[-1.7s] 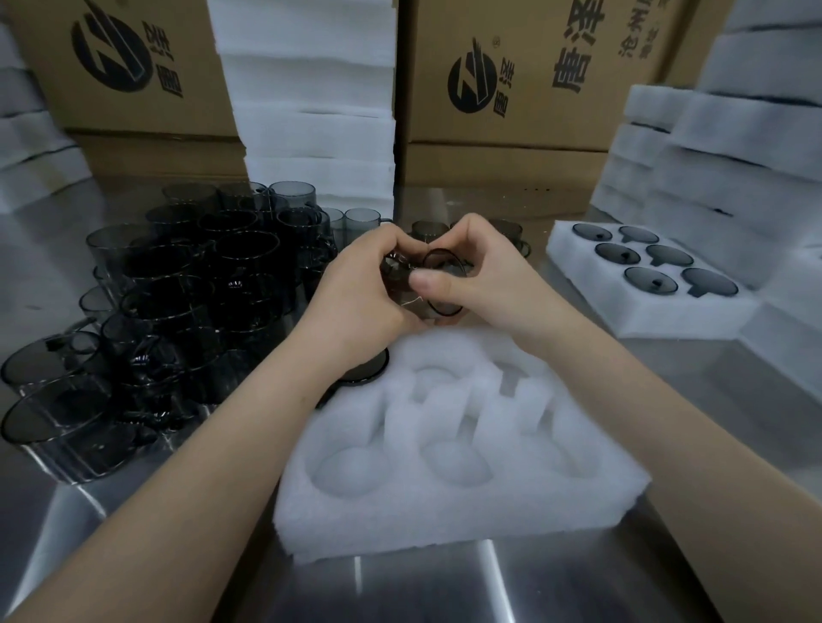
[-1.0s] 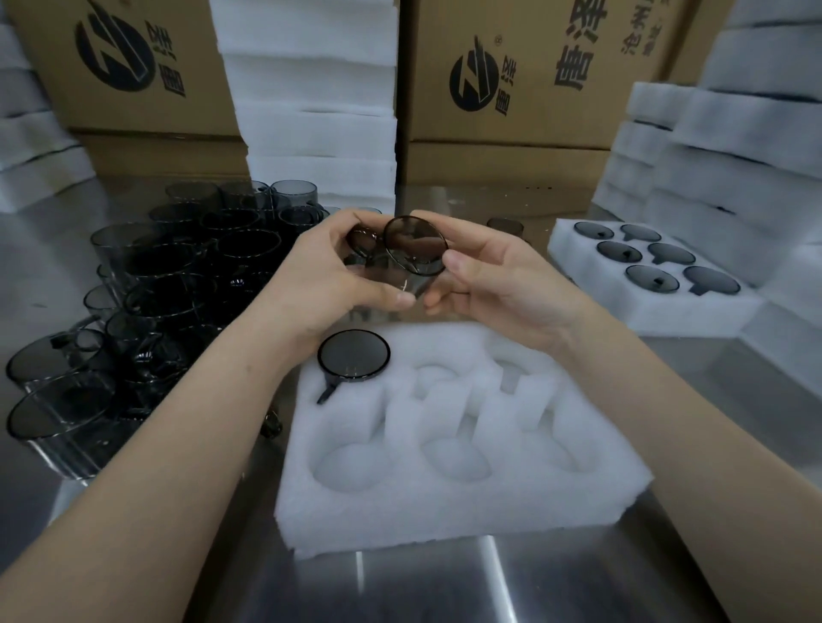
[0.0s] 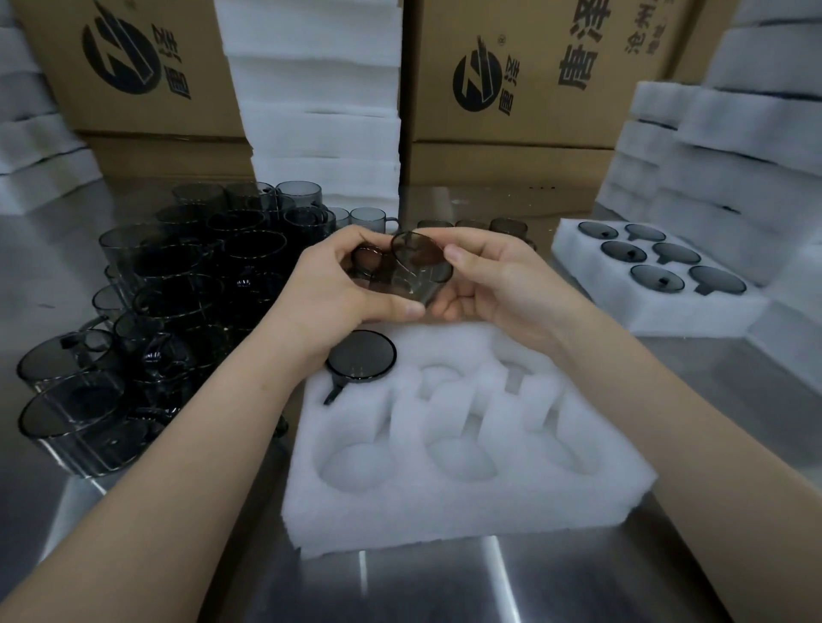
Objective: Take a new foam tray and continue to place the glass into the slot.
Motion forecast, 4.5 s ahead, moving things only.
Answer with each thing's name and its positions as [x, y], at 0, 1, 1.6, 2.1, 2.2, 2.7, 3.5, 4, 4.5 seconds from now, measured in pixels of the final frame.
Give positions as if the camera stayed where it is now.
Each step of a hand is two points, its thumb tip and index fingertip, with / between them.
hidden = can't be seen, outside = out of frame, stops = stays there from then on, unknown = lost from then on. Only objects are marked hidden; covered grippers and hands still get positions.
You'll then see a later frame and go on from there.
smoky glass cup with handle: [415, 267] [400, 260] [420, 257] [420, 269] [425, 271] [413, 261] [417, 270] [405, 245] [417, 256]
left hand: [419, 317]/[405, 252] [419, 308]/[398, 232] [425, 307]/[421, 236] [433, 314]/[428, 252] [433, 317]/[429, 253] [416, 317]/[411, 233] [405, 309]/[440, 230] [424, 290]/[423, 199] [436, 300]/[434, 211]
right hand: [441, 255]/[413, 241] [423, 285]/[412, 220] [450, 233]/[424, 222] [432, 249]/[442, 243] [439, 226]/[454, 247] [452, 218]/[414, 247] [447, 219]/[465, 276] [465, 222]/[452, 243] [475, 207]/[470, 262]

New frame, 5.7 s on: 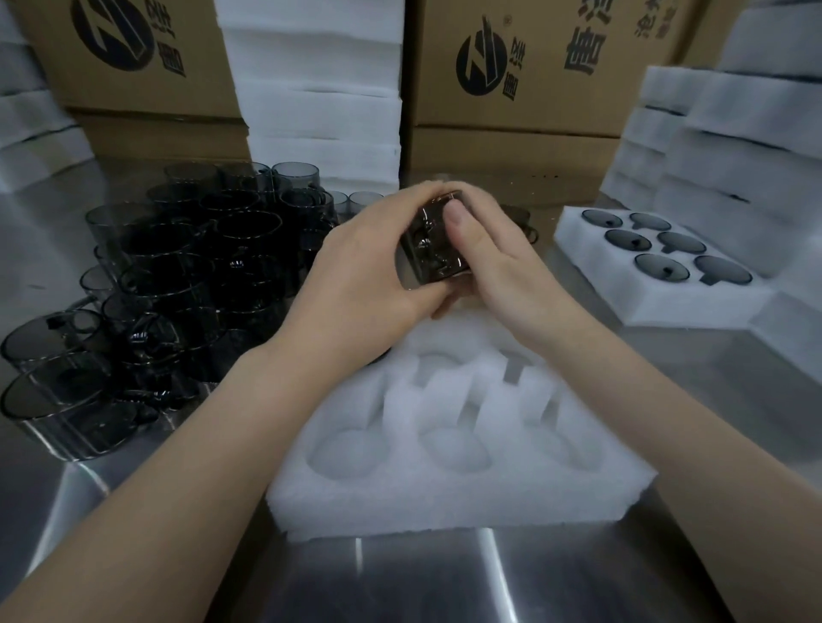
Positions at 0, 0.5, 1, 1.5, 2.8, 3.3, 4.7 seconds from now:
smoky glass cup with handle: [435, 241] [445, 236] [446, 251] [453, 249] [458, 254] [439, 233] [425, 358]
left hand: [462, 280]/[455, 176] [459, 288]/[445, 195] [468, 292]/[460, 186] [479, 308]/[476, 187] [470, 294]/[465, 183] [425, 271]/[432, 172] [362, 277]/[392, 281]
right hand: [445, 206]/[419, 197] [472, 181]/[416, 186] [455, 191]/[408, 226] [460, 189]/[397, 216] [454, 209]/[446, 222] [460, 225]/[431, 188] [385, 335]/[373, 282]

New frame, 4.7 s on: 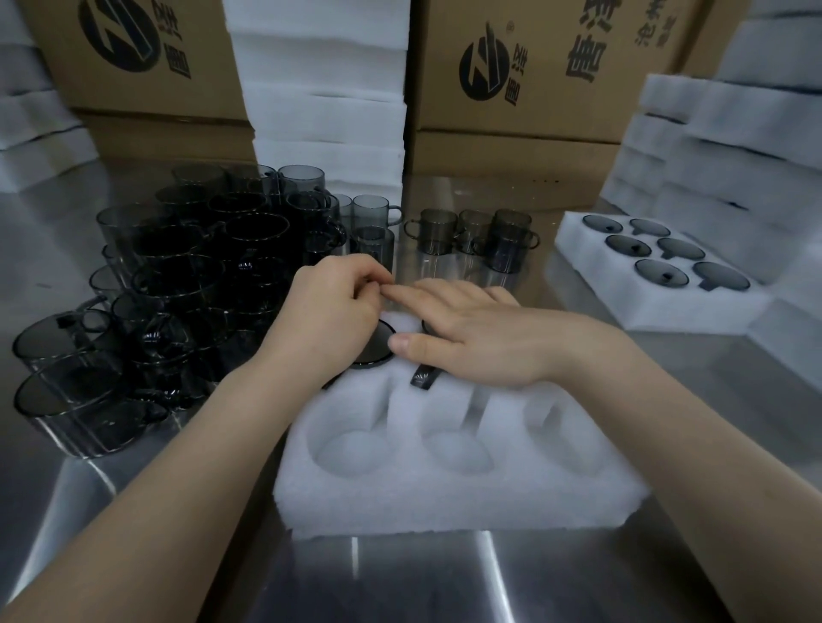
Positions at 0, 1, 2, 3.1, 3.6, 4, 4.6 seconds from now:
smoky glass cup with handle: [430, 360] [428, 374] [449, 347] stops
smoky glass cup with handle: [507, 249] [507, 249] [505, 254] [436, 283] [411, 257] [431, 281] [431, 268]
left hand: [368, 280]/[397, 284] [361, 278]/[395, 276] [376, 283]/[401, 281] [455, 324]/[446, 235] [444, 291]/[423, 240] [455, 324]/[446, 257] [457, 314]/[417, 187]
right hand: [391, 337]/[378, 285] [392, 340]/[377, 296] [510, 253]/[512, 255] [434, 229]/[470, 254] [435, 267]/[431, 243] [425, 231]/[468, 248] [440, 237]/[420, 225]

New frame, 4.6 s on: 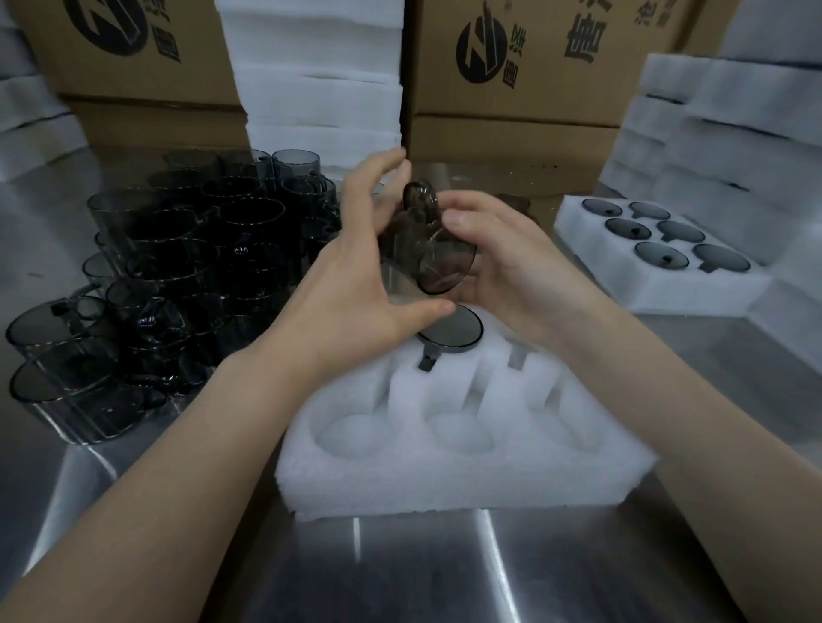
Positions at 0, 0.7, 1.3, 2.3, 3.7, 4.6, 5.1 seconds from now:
smoky glass cup with handle: [430, 247] [428, 240] [441, 243] [447, 248] [451, 247] [422, 242] [412, 229]
left hand: [456, 296]/[415, 165] [452, 301]/[432, 204] [473, 307]/[443, 184] [465, 303]/[453, 169] [456, 309]/[451, 180] [435, 291]/[427, 196] [403, 249]/[403, 192]
right hand: [439, 217]/[419, 206] [449, 200]/[419, 181] [463, 176]/[405, 218] [460, 189]/[411, 218] [464, 214]/[461, 213] [456, 207]/[473, 258] [476, 212]/[443, 222]

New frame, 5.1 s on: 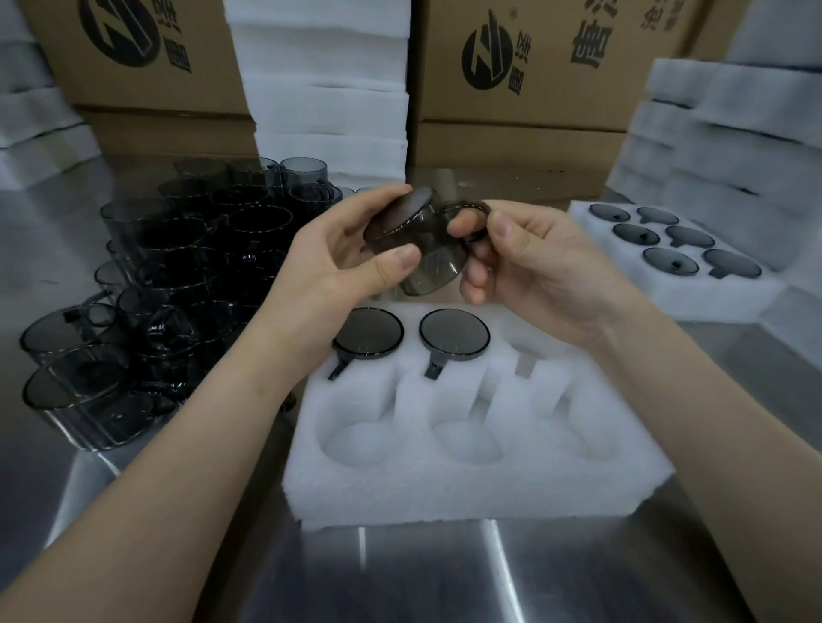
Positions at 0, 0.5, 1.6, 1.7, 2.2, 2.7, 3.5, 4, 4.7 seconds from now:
smoky glass cup with handle: [419, 239] [432, 258] [443, 258] [439, 249] [446, 262] [457, 235] [528, 304] [528, 313] [523, 356]
left hand: [409, 257]/[410, 200] [428, 279]/[428, 211] [473, 303]/[455, 208] [464, 293]/[446, 206] [473, 308]/[457, 212] [471, 285]/[439, 195] [424, 294]/[427, 293] stops
right hand: [482, 221]/[450, 230] [473, 215]/[493, 276] [469, 203]/[462, 235] [471, 210]/[442, 217] [455, 217]/[471, 240] [487, 202]/[424, 215] [496, 319]/[489, 290] [488, 320]/[487, 310] [468, 315]/[452, 288]

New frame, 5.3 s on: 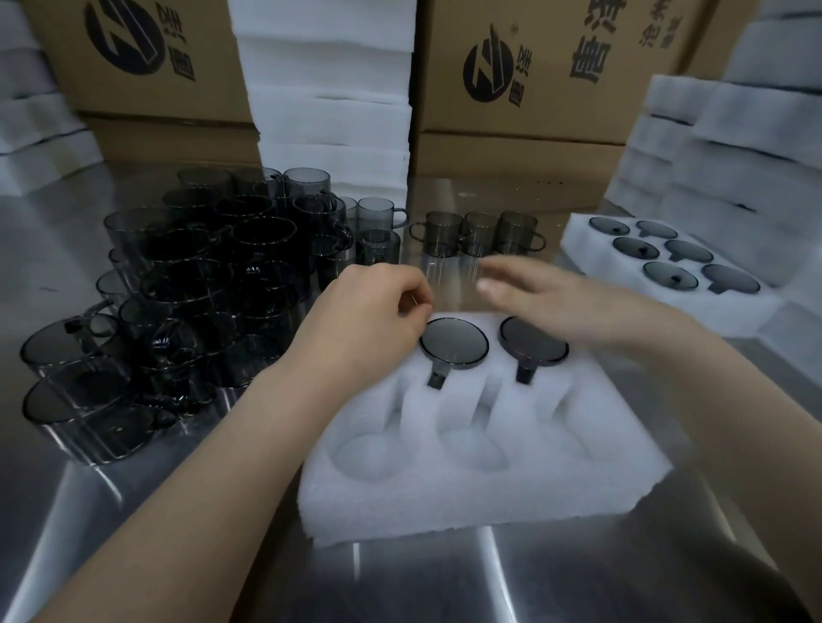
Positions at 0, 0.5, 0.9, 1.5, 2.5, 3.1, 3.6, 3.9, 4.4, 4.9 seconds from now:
smoky glass cup with handle: [442, 234] [440, 236] [432, 254] [424, 272] [438, 279] [435, 252] [419, 245] [420, 242] [407, 234] [441, 258]
left hand: [423, 303]/[435, 310] [422, 304]/[433, 312] [427, 293]/[427, 260] [454, 303]/[418, 264] [461, 314]/[441, 251] [461, 297]/[434, 223] [401, 282]/[417, 196] [410, 296]/[415, 195] [447, 265]/[402, 194] [447, 294]/[431, 212]
right hand: [467, 279]/[466, 257] [448, 244]/[441, 229] [442, 240]/[443, 241] [420, 287]/[433, 240] [432, 240]/[465, 246] [469, 215]/[460, 235] [455, 208]/[481, 270] [460, 221]/[466, 259] [436, 237]/[431, 216] [411, 246]/[464, 247]

